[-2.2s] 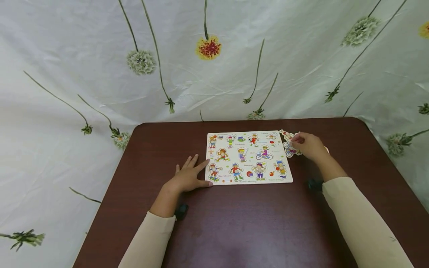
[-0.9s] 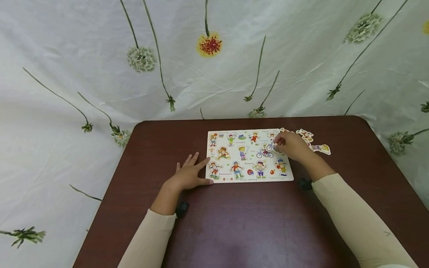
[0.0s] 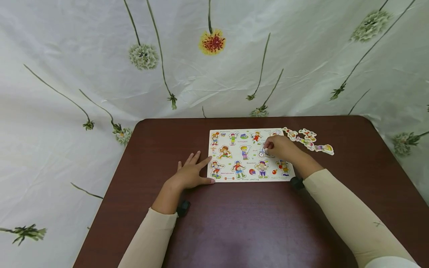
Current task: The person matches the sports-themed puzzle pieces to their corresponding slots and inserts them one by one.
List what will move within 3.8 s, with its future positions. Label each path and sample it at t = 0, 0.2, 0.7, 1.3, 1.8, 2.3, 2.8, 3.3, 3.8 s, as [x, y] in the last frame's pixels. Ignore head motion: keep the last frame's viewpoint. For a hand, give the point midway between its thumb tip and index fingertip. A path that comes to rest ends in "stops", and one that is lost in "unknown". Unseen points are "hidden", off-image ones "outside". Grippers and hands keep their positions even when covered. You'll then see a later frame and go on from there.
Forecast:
golfer puzzle piece with yellow hat: [324, 149] [324, 149] [324, 149] [324, 149] [324, 149] [324, 149] [323, 149] [322, 147] [300, 139]
right hand: [257, 150] [257, 151] [257, 151] [272, 135] [299, 135] [313, 141] [313, 147] [314, 145] [290, 140]

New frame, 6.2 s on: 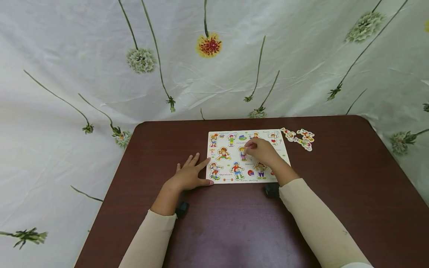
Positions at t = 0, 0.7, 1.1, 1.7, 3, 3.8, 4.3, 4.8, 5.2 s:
badminton player puzzle piece in green: [304, 144] [304, 144] [304, 144] [304, 143] [285, 136] [240, 135] [232, 139] stops
right hand: [236, 148] [265, 129] [287, 128] [295, 139] [280, 136] [232, 135] [223, 139] stops

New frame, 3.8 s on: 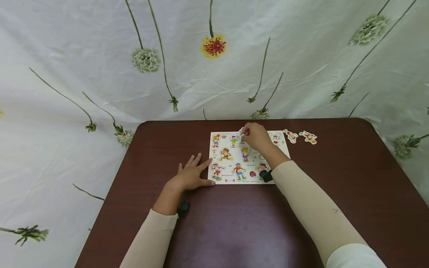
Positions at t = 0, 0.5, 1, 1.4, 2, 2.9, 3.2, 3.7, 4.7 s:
badminton player puzzle piece in green: [242, 136] [234, 140] stops
table tennis player puzzle piece: [291, 136] [291, 136] [291, 136] [291, 136] [291, 136] [291, 136] [291, 136] [290, 136] [281, 135]
right hand: [235, 136] [225, 140] [225, 140] [225, 141] [233, 131] [277, 123] [283, 128] [282, 133] [275, 133]

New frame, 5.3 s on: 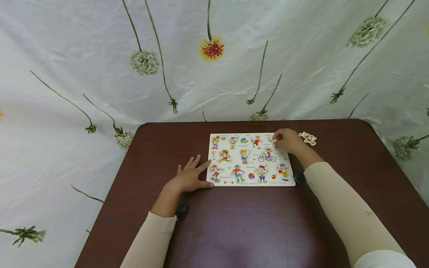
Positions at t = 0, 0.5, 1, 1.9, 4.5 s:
right hand: [266, 141] [266, 142] [269, 135] [301, 129] unknown

